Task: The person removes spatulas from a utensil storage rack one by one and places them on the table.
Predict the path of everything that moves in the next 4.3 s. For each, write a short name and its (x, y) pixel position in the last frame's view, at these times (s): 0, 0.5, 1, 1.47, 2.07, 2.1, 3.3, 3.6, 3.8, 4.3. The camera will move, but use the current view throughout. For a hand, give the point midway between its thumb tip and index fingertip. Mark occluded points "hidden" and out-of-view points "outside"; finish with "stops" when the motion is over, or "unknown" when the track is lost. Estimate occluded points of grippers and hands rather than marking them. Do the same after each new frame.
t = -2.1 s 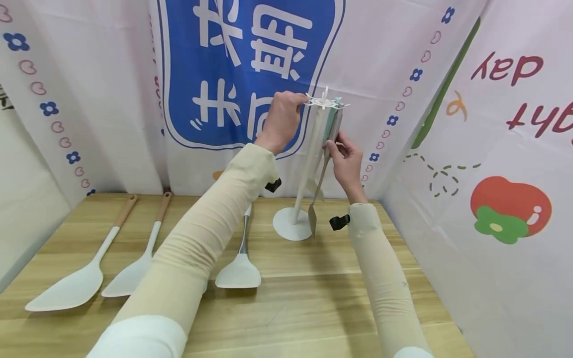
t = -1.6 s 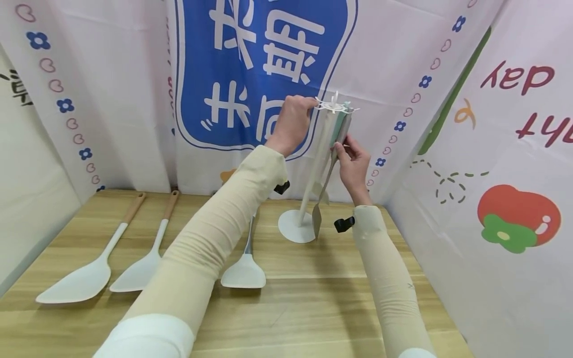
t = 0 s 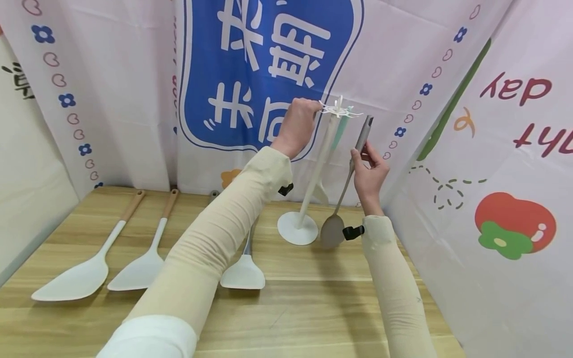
stainless steel spatula: (346, 186) (352, 203) (350, 219) (348, 232) (345, 248) (344, 249) (340, 260) stops
right hand: (351, 144) (350, 157) (343, 170) (337, 181) (328, 197) (328, 198) (319, 223) (318, 224) (318, 223) (332, 205)

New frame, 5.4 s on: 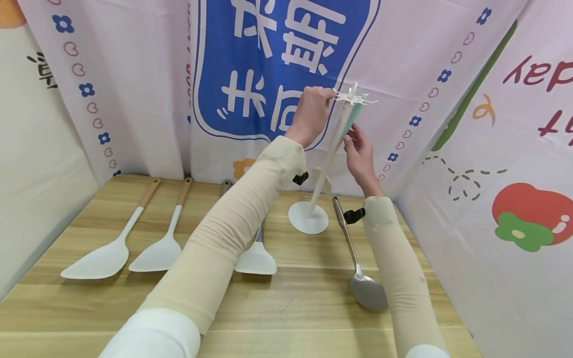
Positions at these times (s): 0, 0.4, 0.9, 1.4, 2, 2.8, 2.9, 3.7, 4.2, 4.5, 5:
spatula with mint green handle: (338, 148) (348, 151) (349, 151) (350, 148) (351, 148) (354, 149) (355, 149) (361, 150) (366, 154) (367, 159) (369, 169)
right hand: (340, 128) (342, 129) (342, 129) (342, 126) (343, 127) (347, 125) (348, 126) (352, 127) (357, 132) (360, 136) (361, 146)

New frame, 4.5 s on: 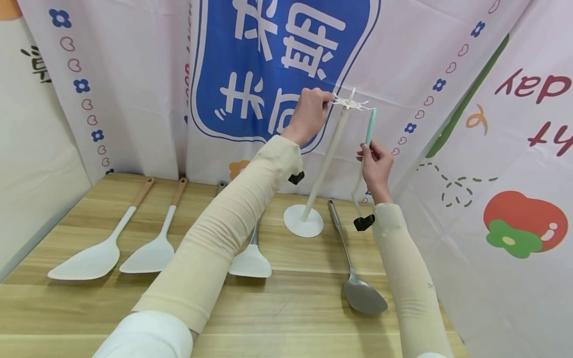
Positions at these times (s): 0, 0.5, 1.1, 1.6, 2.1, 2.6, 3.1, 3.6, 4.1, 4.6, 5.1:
spatula with mint green handle: (364, 163) (366, 174) (370, 189) (378, 203) (382, 216) (386, 230) (385, 237) (382, 243) stops
right hand: (357, 141) (358, 150) (361, 163) (366, 176) (365, 190) (368, 203) (365, 210) (362, 216) (359, 218) stops

